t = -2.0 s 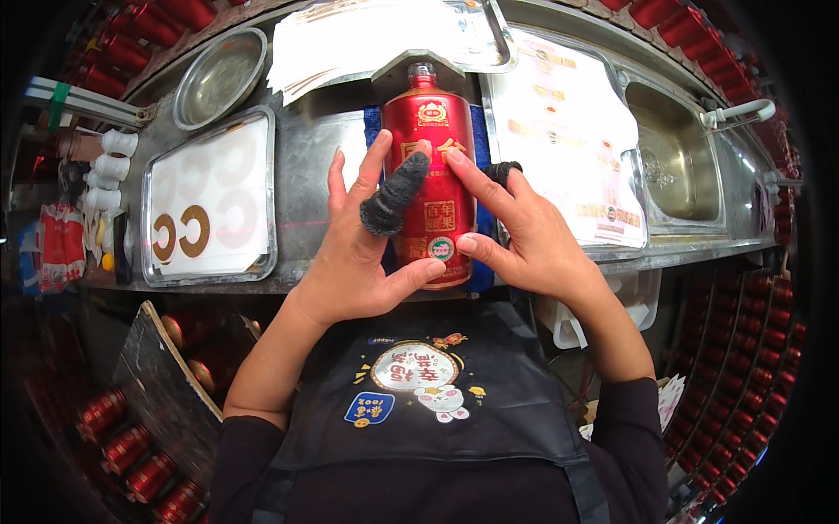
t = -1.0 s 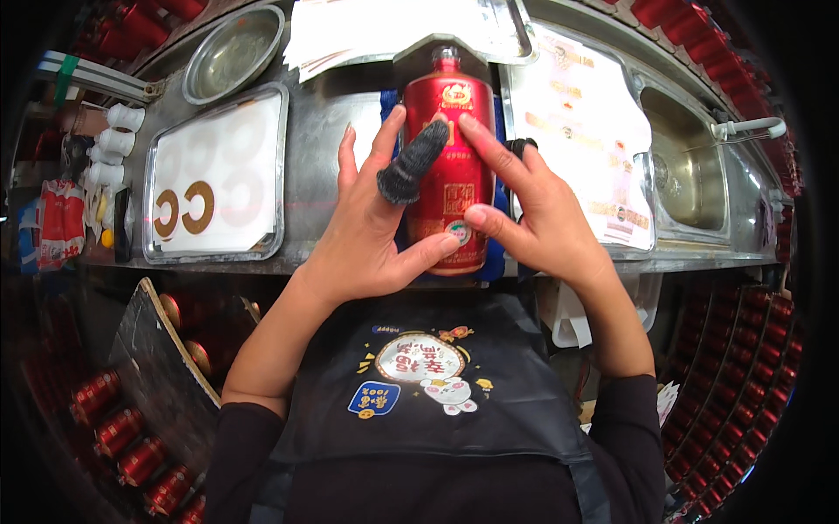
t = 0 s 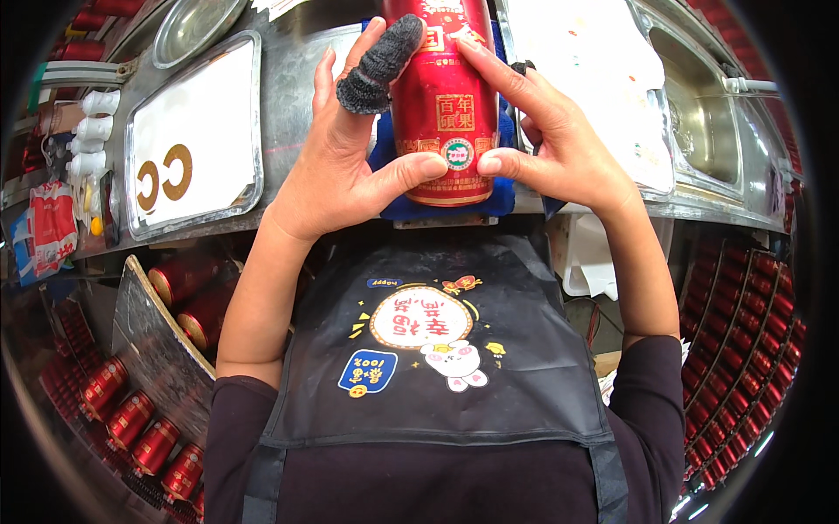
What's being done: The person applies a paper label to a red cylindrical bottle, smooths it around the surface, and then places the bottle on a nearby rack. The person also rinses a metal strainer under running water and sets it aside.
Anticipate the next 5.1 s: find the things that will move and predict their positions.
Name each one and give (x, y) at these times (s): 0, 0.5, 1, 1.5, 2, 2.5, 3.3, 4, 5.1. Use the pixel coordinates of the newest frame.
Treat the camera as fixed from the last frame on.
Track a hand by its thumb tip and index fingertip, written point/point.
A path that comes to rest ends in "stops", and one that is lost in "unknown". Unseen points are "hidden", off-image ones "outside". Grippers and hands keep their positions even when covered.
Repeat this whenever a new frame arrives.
dark blue scraper: (551, 204) (566, 182) (455, 113) outside outside (451, 225) (474, 189) (489, 230) (551, 150)
left hand: (442, 172)/(412, 43) (440, 179)/(406, 43) (443, 196)/(371, 59) (455, 197)/(382, 60) (450, 202)/(368, 63) (397, 169)/(330, 58) (461, 204)/(406, 82) (456, 207)/(427, 103) (452, 199)/(405, 81)
right hand: (481, 175)/(474, 55) (541, 103)/(531, 39) (489, 93)/(466, 49) outside (506, 17)/outside (467, 217)/(443, 222) (489, 214)/(488, 181) (515, 242)/(499, 160) (543, 133)/(554, 110)

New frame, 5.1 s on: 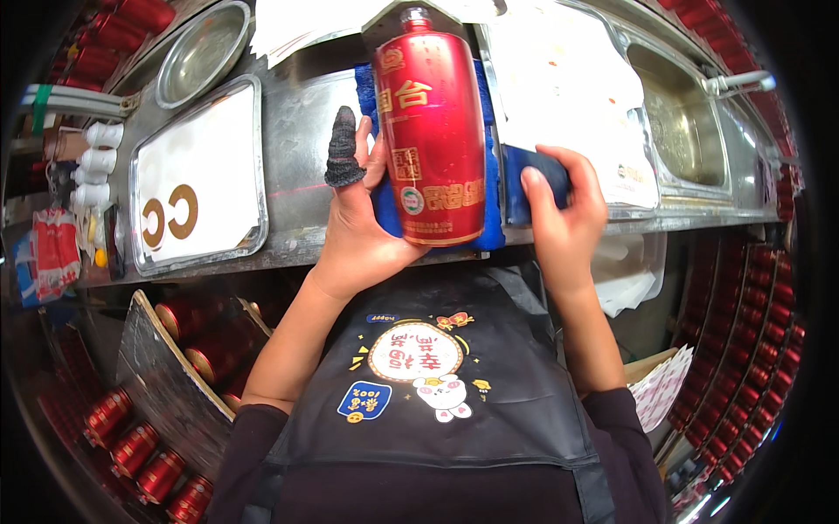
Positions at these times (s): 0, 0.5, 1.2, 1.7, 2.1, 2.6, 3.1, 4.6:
dark blue scraper: (532, 183) (446, 231) (427, 255) (485, 210) (455, 84) (446, 239) (451, 112) (478, 175)
left hand: (444, 235)/(395, 127) (463, 237)/(398, 127) (463, 217)/(407, 121) (462, 233)/(399, 122) (453, 234)/(385, 123) (444, 242)/(379, 129) (443, 238)/(384, 129) (257, 128)/(306, 117)
right hand: (524, 168)/(533, 145) (463, 236)/(450, 216) (457, 260)/(415, 249) (493, 260)/(473, 246) (478, 101)/(456, 83) (453, 185)/(440, 169) (463, 115)/(445, 98) (503, 171)/(509, 138)

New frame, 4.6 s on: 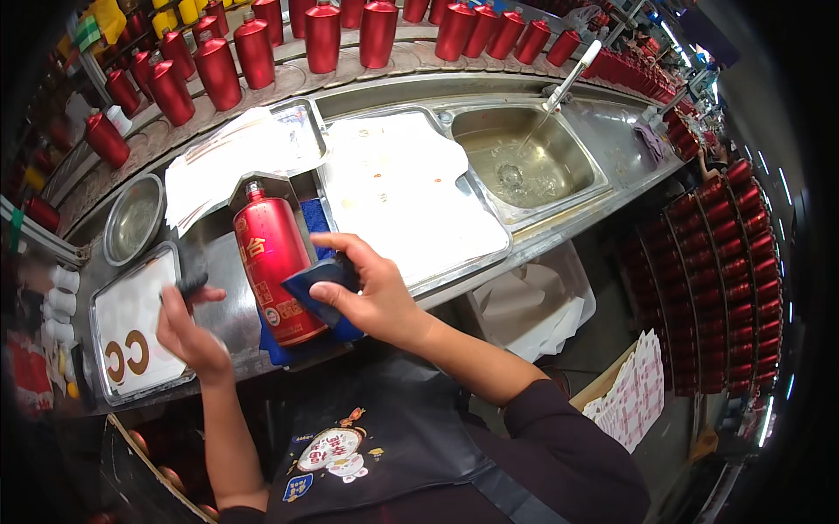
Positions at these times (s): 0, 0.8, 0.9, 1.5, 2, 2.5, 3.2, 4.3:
red bottle with gold label: (278, 267) (262, 315) (202, 405) hidden hidden hidden hidden hidden
dark blue scraper: (319, 288) hidden hidden hidden hidden hidden (418, 284) (280, 300)
plain red bottle: hidden hidden hidden hidden hidden hidden (127, 109) (162, 281)
left hand: (174, 284)/(204, 274) (180, 235)/(188, 228) (104, 397)/(102, 385) unknown
right hand: (334, 280)/(334, 255) (339, 388)/(272, 283) (303, 396)/(201, 337) (290, 352)/(287, 348) (292, 310)/(285, 310) (310, 378)/(306, 361) (373, 265)/(370, 266) (267, 311)/(250, 276)

